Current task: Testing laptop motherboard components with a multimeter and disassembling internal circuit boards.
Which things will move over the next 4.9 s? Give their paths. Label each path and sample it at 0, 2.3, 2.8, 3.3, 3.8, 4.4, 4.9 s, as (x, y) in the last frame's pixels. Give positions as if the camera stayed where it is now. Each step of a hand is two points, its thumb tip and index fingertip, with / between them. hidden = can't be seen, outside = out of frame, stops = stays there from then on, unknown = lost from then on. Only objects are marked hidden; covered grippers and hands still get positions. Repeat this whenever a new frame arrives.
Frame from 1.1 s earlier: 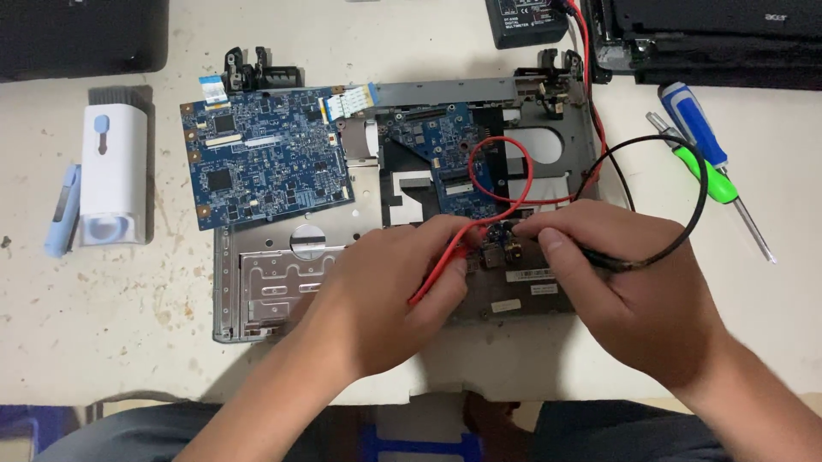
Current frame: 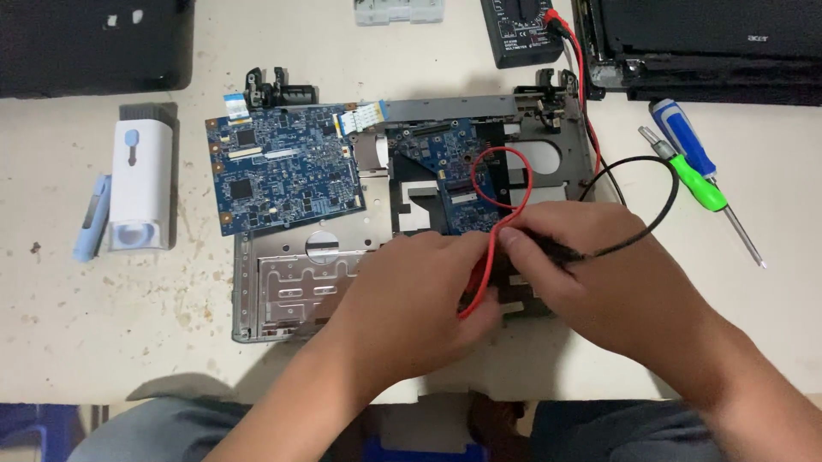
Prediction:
red multimeter probe: (478, 272) (576, 246) (570, 251) (550, 239) (505, 241) (440, 218) (431, 266)
black multimeter probe: (546, 245) (546, 230) (542, 234) (547, 222) (524, 233) (583, 217) (572, 277)
right hand: (507, 238)/(515, 268) (509, 229)/(506, 235) (504, 232)/(502, 243) (492, 228)/(507, 251) (501, 262)/(467, 218) (532, 209)/(518, 226) (533, 283)/(525, 255)

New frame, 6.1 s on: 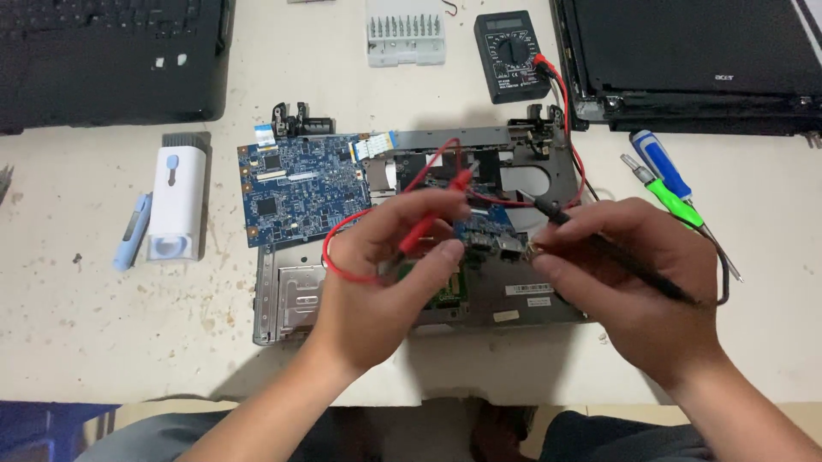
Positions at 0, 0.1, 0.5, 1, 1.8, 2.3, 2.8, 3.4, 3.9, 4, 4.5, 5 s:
red multimeter probe: (420, 228) (421, 216) (487, 297) (693, 279) (729, 246) stops
black multimeter probe: (614, 252) (605, 259) (592, 249) (767, 229) (746, 157) stops
long blue circuit board with ports: (478, 218) (478, 214) (479, 222) (489, 216) (407, 210) (415, 218) (448, 198) (465, 193) (497, 200) (510, 205) (523, 224) (511, 224)
left hand: (461, 247)/(461, 206) (461, 247)/(459, 198) (475, 307)/(513, 290) (453, 304)/(496, 242) (418, 247)/(416, 191) (426, 244)/(422, 208) (452, 223)/(452, 187) (464, 213)/(481, 192) (487, 238)/(492, 193) (495, 245)/(506, 195) (493, 243)/(522, 227) (474, 238)/(509, 232)
right hand: (538, 266)/(561, 240) (532, 278)/(552, 250) (524, 293)/(540, 210) (674, 182)/(668, 162) (820, 167)/(810, 133) (654, 226)/(653, 231) (524, 227)/(511, 214) (497, 232)/(497, 223) (505, 232)/(497, 223) (508, 231)/(495, 222) (525, 248)/(532, 228) (521, 245)/(536, 197)

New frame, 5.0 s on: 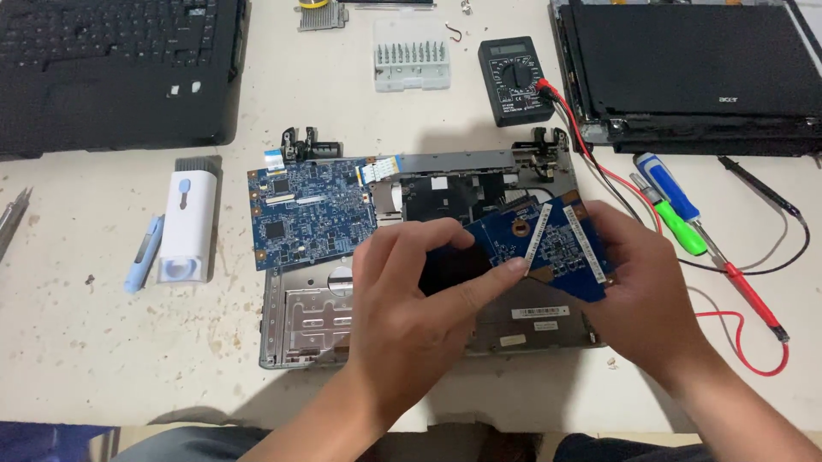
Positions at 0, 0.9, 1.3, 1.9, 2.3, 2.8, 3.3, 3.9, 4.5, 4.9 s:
long blue circuit board with ports: (520, 249) (546, 227) (552, 226) (565, 216) (553, 231) (553, 228) (540, 184) (547, 197) (552, 201) (545, 198)
left hand: (484, 266)/(519, 262) (458, 251)/(463, 222) (442, 237)/(469, 219) (456, 255)/(442, 196) (446, 240)/(464, 229) (454, 252)/(466, 226) (464, 258)/(451, 212) (471, 270)/(463, 229) (477, 275)/(467, 235) (477, 276)/(471, 241)
right hand: (530, 270)/(545, 222) (621, 205)/(617, 204) (629, 199)/(614, 208) (646, 192)/(638, 183) (641, 195)/(629, 211) (632, 201)/(621, 197) (519, 278)/(511, 269) (512, 280)/(510, 289) (514, 285)/(512, 293) (511, 285)/(512, 299)

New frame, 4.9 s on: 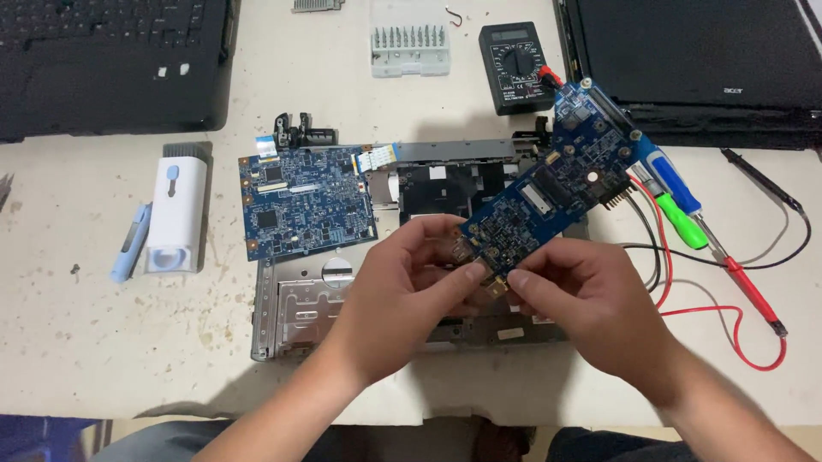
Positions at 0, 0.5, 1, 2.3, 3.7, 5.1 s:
long blue circuit board with ports: (550, 190) (501, 249) (492, 186) (630, 133) (559, 207) (544, 218)
square blue circuit board with ribbon cables: (307, 201) (307, 201) (307, 201) (309, 195) (134, 66) (171, 195)
left hand: (479, 269)/(473, 234) (466, 302)/(434, 294) (460, 276)/(433, 287) (329, 260)/(294, 147) (210, 91)/(70, 34) (239, 225)/(187, 156)
right hand: (513, 279)/(513, 293) (520, 309)/(517, 307) (536, 272)/(534, 229) (673, 185)/(653, 173) (628, 187)/(616, 185) (609, 186)/(596, 184)

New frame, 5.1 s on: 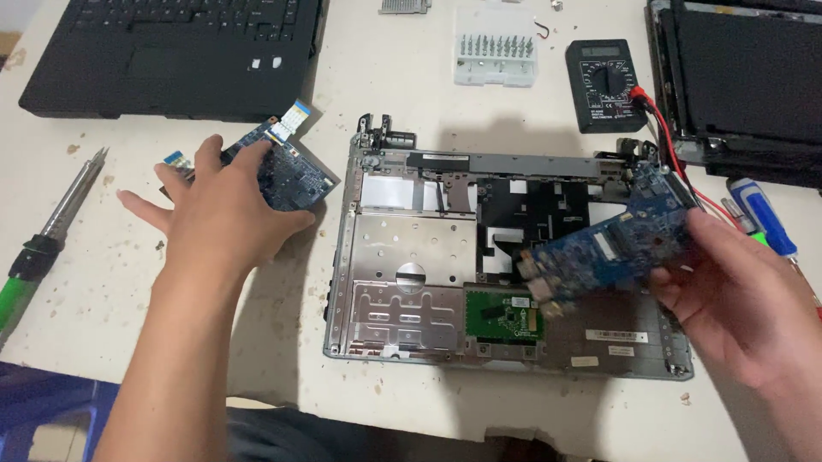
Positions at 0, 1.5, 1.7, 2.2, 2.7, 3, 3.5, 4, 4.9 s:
long blue circuit board with ports: (614, 244) (559, 246) (556, 248) (579, 247) (597, 247) (603, 248) (762, 187) outside outside
left hand: (310, 220)/(267, 148) (418, 204)/(450, 196) (409, 206)/(433, 195) (488, 262)/(507, 233) (514, 271)/(518, 269) (338, 224)/(342, 227) (340, 251)/(341, 250) (327, 248)/(322, 239) (326, 240)/(307, 250)
right hand: (694, 219)/(677, 215) (613, 260)/(602, 234) (611, 258)/(599, 231) (624, 253)/(614, 213) (638, 248)/(622, 205) (647, 248)/(630, 207) (798, 213)/(779, 198) outside outside

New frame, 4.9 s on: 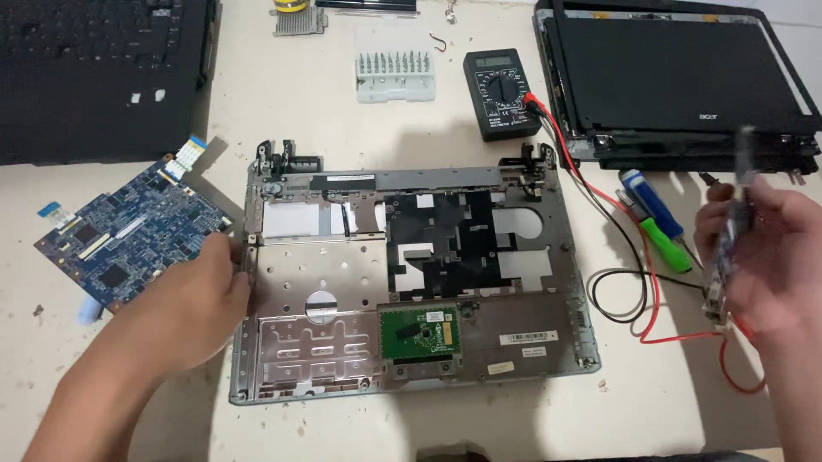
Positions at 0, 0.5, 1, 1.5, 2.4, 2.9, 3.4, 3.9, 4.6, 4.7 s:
long blue circuit board with ports: (732, 231) (650, 268) (632, 288) (669, 266) (708, 232) (745, 248) (733, 239) (717, 247) (680, 242) (669, 250)
gray laptop top case with keyboard: (411, 276) (411, 276) (412, 270) (407, 261) (375, 102) (321, 63) (238, 76) (367, 161) (403, 162) (409, 144)
left hand: (242, 273)/(223, 286) (245, 278)/(221, 285) (268, 265)/(226, 286) (238, 211)/(239, 239) (171, 138)/(200, 179) (160, 142)/(141, 140) (149, 203)/(174, 185) (356, 246)/(348, 263) (346, 272)/(376, 254) (305, 264)/(367, 225)
right hand: (754, 188)/(747, 197) (641, 230)/(643, 202) (619, 238)/(624, 212) (658, 232)/(630, 199) (713, 170)/(677, 176) (777, 187)/(681, 155) (741, 178)/(679, 156) (709, 187)/(652, 164) (708, 181)/(632, 171) (694, 183)/(615, 172)

